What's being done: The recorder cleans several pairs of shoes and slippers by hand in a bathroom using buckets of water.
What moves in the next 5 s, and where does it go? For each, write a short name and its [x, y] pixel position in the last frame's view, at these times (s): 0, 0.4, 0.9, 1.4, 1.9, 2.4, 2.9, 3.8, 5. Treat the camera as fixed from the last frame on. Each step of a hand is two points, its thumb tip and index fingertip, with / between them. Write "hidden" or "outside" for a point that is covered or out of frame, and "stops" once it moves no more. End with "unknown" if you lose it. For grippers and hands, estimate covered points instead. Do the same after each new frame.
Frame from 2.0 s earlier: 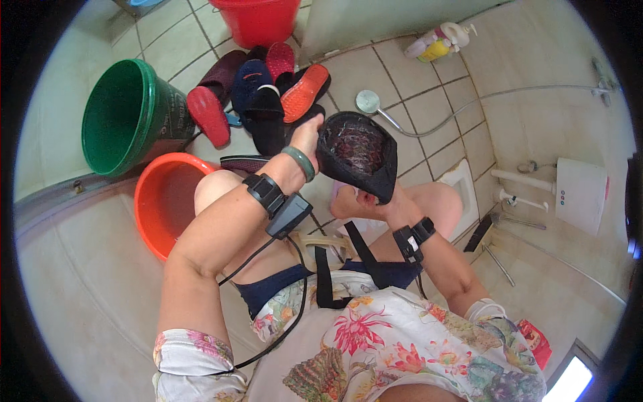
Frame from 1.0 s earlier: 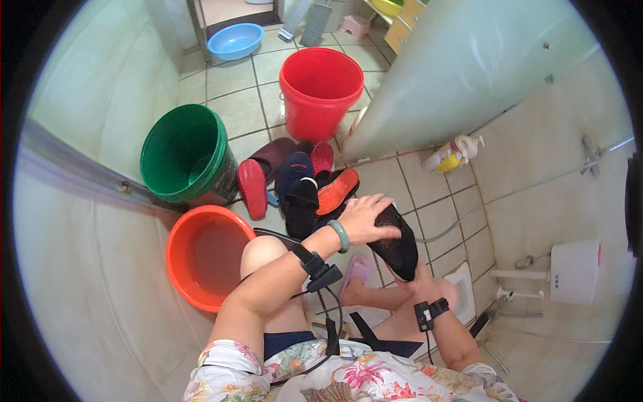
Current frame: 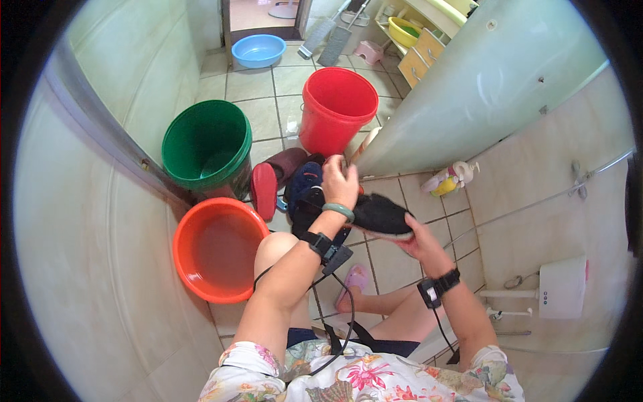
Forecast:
black cloth shoe with orange sole: [380, 216] [351, 89] [338, 105] [338, 105] [338, 105] hidden hidden hidden hidden
black cloth shoe with orange sole: [307, 210] [307, 210] [307, 210] [317, 217] [385, 188] [406, 226] [402, 244] [407, 249] [424, 217]
left hand: [353, 169]/[341, 159] [328, 161]/[312, 154] [304, 150]/[292, 150] [312, 154]/[299, 154] [349, 166]/[333, 162] [368, 189]/[369, 198] [370, 212]/[383, 225] [379, 221]/[393, 233] [414, 236]/[418, 224]
right hand: [408, 214]/[399, 215] [390, 114]/[379, 126] [337, 226]/[340, 232] [313, 207]/[325, 197] [414, 194]/[404, 193] [442, 222]/[427, 226] [428, 251]/[416, 250] [413, 263]/[403, 265] [449, 246]/[437, 241]

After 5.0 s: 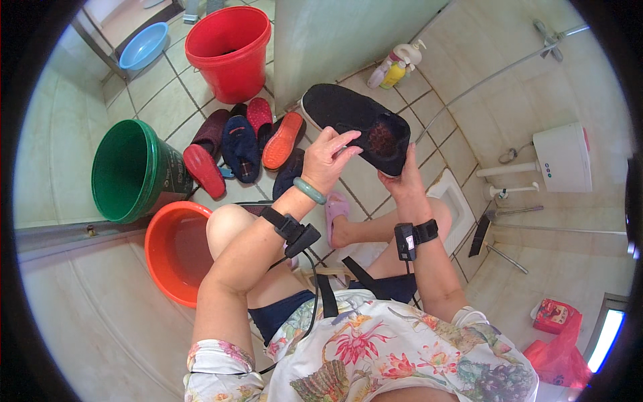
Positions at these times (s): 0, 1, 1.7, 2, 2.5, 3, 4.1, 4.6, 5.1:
black cloth shoe with orange sole: [358, 125] [355, 125] [352, 128] [358, 127] [354, 133] [356, 154] [191, 48] hidden hidden
black cloth shoe with orange sole: [283, 140] [283, 140] [283, 140] [283, 140] [283, 140] [283, 140] [283, 140] [283, 140] [274, 122]
left hand: [356, 152]/[355, 135] [343, 147]/[348, 158] [318, 125]/[315, 132] [303, 129]/[310, 128] [284, 113]/[283, 115] [305, 114]/[318, 121] [196, 118]/[189, 122] [212, 118]/[209, 120] [229, 116]/[226, 116]
right hand: [412, 143]/[395, 141] [414, 140]/[395, 134] [413, 143]/[394, 138] [417, 144]/[398, 137] [414, 148]/[395, 144] [409, 151]/[386, 150] [298, 138]/[295, 145] [289, 163]/[295, 170] [280, 152]/[285, 156]

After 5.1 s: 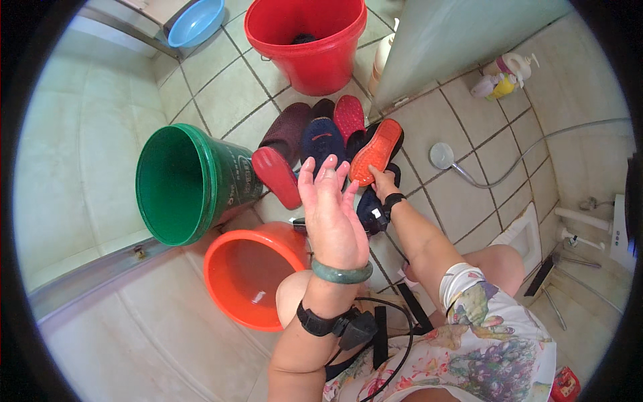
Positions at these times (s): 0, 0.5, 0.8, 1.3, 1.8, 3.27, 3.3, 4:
black cloth shoe with orange sole: [376, 153] [426, 202] [473, 372] [480, 381] [505, 352] [505, 306] [506, 307] [514, 312]
left hand: [324, 172]/[315, 157] [342, 151]/[322, 141] [433, 175]/[412, 147] [434, 210]/[442, 198] [452, 229]/[450, 200] [472, 164]/[480, 169] [473, 163]/[480, 169] [493, 203]/[497, 203]
right hand: [368, 164]/[372, 166] [418, 181]/[411, 172] [482, 265]/[471, 232] [507, 267]/[489, 245] [507, 258]/[500, 232] [489, 254]/[490, 230] [488, 256]/[488, 232] [506, 242]/[485, 231]

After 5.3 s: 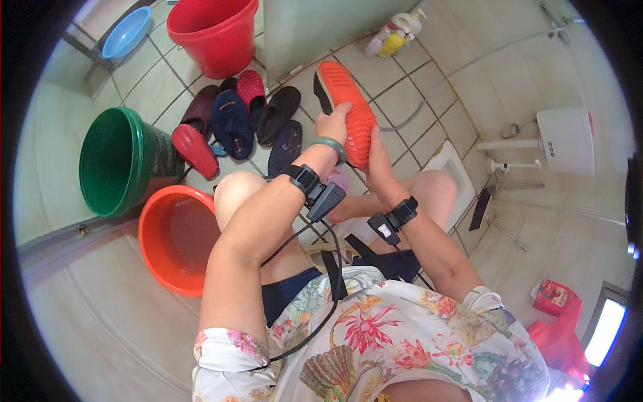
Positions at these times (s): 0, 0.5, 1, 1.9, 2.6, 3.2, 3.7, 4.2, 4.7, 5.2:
black cloth shoe with orange sole: [348, 113] [354, 128] [375, 115] [383, 130] [377, 139] [351, 151] [205, 6] hidden hidden hidden
maroon checked slipper with black sole: hidden hidden hidden hidden hidden hidden hidden [276, 191] [266, 193] [291, 145]
left hand: [343, 105]/[344, 110] [308, 79]/[324, 91] [358, 102]/[360, 115] [353, 130]/[356, 124] [353, 138]/[331, 128] [325, 98]/[305, 79] [210, 76]/[182, 80] [190, 89]/[178, 95] [198, 84]/[188, 90] [208, 79]/[198, 84]
right hand: [375, 128]/[357, 131] [391, 140]/[369, 138] [405, 131]/[384, 126] [433, 107]/[418, 106] [403, 148]/[407, 134] [383, 155]/[371, 156] [267, 2]/[267, 18] [298, 163]/[301, 169] [277, 198]/[271, 183] [321, 157]/[315, 154]

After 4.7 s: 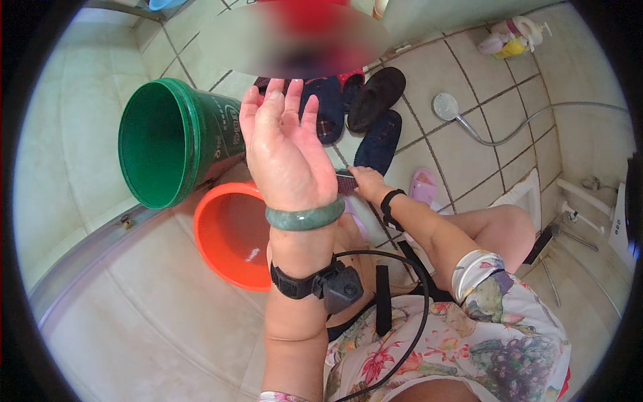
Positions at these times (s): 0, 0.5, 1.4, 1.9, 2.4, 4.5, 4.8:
maroon checked slipper with black sole: [343, 182] [388, 155] [478, 202] [490, 198] [470, 166] [471, 156] [493, 150]
left hand: [275, 92]/[257, 86] [290, 71]/[274, 67] [421, 135]/[452, 137] [453, 180]/[449, 145] [441, 145]/[416, 115] [479, 134]/[465, 125] [484, 145]/[462, 126]
right hand: [353, 190]/[350, 170] [419, 180]/[412, 169] [525, 225]/[509, 195] [523, 233]/[526, 201] [490, 204]/[500, 178] [496, 167]/[465, 155] [510, 159]/[505, 136]

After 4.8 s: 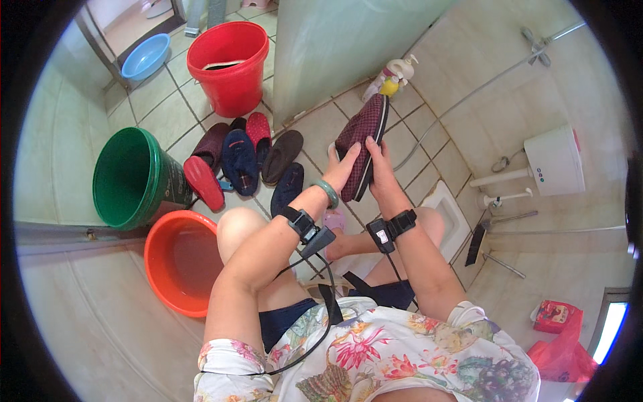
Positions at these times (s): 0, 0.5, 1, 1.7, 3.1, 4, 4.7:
maroon checked slipper with black sole: [363, 146] [358, 141] [347, 168] [359, 165] [349, 150] [315, 176] [192, 57]
left hand: [352, 142]/[342, 144] [343, 150]/[347, 154] [337, 126]/[357, 144] [345, 129]/[357, 140] [343, 144]/[335, 149] [311, 141]/[280, 118] [217, 123]/[190, 123]
right hand: [370, 139]/[373, 138] [365, 140]/[368, 135] [350, 169]/[362, 156] [354, 165]/[375, 148] [362, 145]/[356, 145] [327, 171]/[312, 179] [252, 101]/[244, 117]

